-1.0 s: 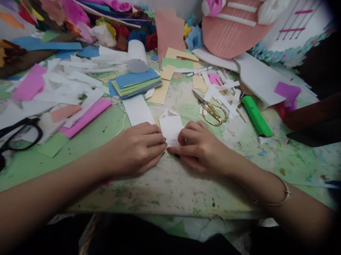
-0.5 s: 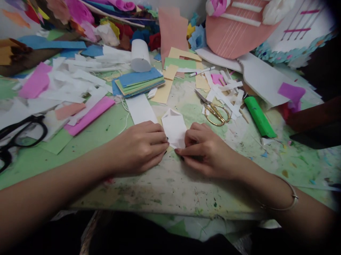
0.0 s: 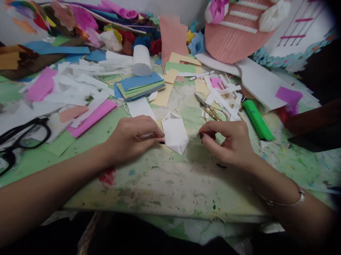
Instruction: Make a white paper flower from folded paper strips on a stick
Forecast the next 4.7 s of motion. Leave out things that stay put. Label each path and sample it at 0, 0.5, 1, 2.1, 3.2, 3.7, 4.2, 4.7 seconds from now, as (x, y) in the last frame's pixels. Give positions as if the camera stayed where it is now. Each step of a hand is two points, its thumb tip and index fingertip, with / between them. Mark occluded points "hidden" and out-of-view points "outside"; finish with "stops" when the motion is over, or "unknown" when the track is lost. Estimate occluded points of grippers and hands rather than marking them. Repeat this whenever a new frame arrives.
folded white paper strip: (175, 133) (174, 131) (177, 125) (178, 131) (181, 133) stops
left hand: (163, 138)/(162, 141) (160, 132)/(164, 138) (163, 128)/(167, 111) (162, 130)/(168, 130) (164, 136)/(170, 134) (163, 135)/(164, 136) (163, 135)/(166, 138) (163, 136)/(166, 139)
right hand: (203, 139)/(198, 144) (179, 151)/(182, 146) (193, 139)/(195, 140) (197, 136)/(193, 134) unknown

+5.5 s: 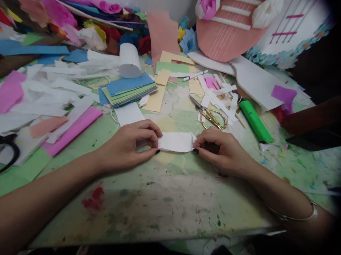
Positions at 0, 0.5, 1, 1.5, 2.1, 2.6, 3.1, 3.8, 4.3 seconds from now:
left hand: (156, 147)/(156, 150) (157, 146)/(157, 150) (157, 147)/(156, 151) (156, 145)/(157, 149) (154, 146)/(158, 147) (158, 146)/(165, 149) (159, 163)/(168, 152) (159, 163)/(167, 151) (157, 162)/(165, 152)
right hand: (199, 150)/(197, 153) (200, 149)/(198, 151) (199, 148)/(199, 150) (199, 149)/(198, 151) (199, 148)/(196, 147) (200, 148)/(189, 151) (192, 162)/(189, 159) (193, 162)/(189, 158) (194, 159)/(193, 161)

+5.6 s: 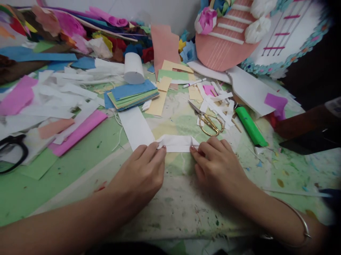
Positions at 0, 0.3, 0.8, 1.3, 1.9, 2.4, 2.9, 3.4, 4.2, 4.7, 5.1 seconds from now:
folded white paper strip: (176, 143) (176, 143) (176, 144) (177, 146) (186, 124) (180, 133) (180, 141) stops
left hand: (158, 163)/(164, 152) (150, 162)/(163, 148) (149, 160)/(154, 154) (150, 155)/(155, 155) (152, 137)/(150, 142) (171, 155)/(166, 142) (159, 141)/(165, 141) (160, 145)/(163, 145) (158, 144)/(161, 146) (161, 146)/(162, 147) (163, 143)/(160, 146)
right hand: (197, 156)/(193, 155) (199, 160)/(193, 156) (205, 159)/(193, 154) (163, 136)/(159, 133) (199, 112)/(194, 108) (204, 135)/(195, 134) (202, 141)/(194, 138) (200, 141)/(194, 142) (200, 144)/(196, 144) stops

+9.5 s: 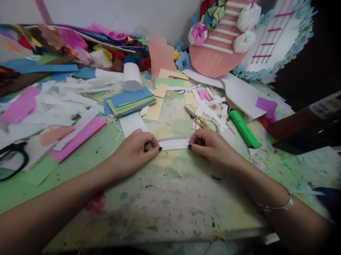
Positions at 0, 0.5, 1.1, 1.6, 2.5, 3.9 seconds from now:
left hand: (159, 148)/(156, 152) (160, 147)/(155, 152) (158, 147)/(155, 153) (157, 147)/(160, 149) (168, 159)/(178, 147) (160, 154)/(165, 151)
right hand: (193, 146)/(193, 149) (193, 145)/(193, 149) (193, 145)/(194, 149) (195, 146)/(188, 147) (190, 153)/(186, 153) (194, 149)/(184, 150)

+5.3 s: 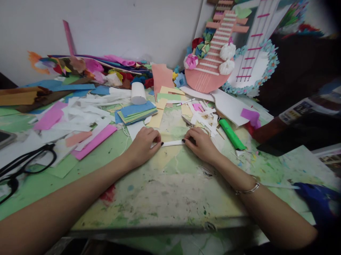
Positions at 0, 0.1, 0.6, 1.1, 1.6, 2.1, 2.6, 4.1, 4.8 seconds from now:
folded white paper strip: (173, 143) (173, 143) (174, 143) (174, 143) (175, 143) (173, 143) (174, 149) (172, 148) (172, 152)
left hand: (161, 141)/(159, 144) (162, 141)/(160, 144) (161, 143)/(159, 145) (163, 143)/(165, 142) (160, 142)/(163, 144) (161, 143)/(163, 145) (166, 148)/(168, 150) (167, 146)/(166, 146) (171, 151)/(171, 151)
right hand: (186, 139)/(187, 142) (186, 140)/(187, 142) (185, 143)/(184, 142) (186, 143)/(183, 143) (184, 145)/(179, 141) (185, 144)/(182, 138) (182, 150)/(176, 143) (181, 151)/(174, 149) (176, 154)/(173, 157)

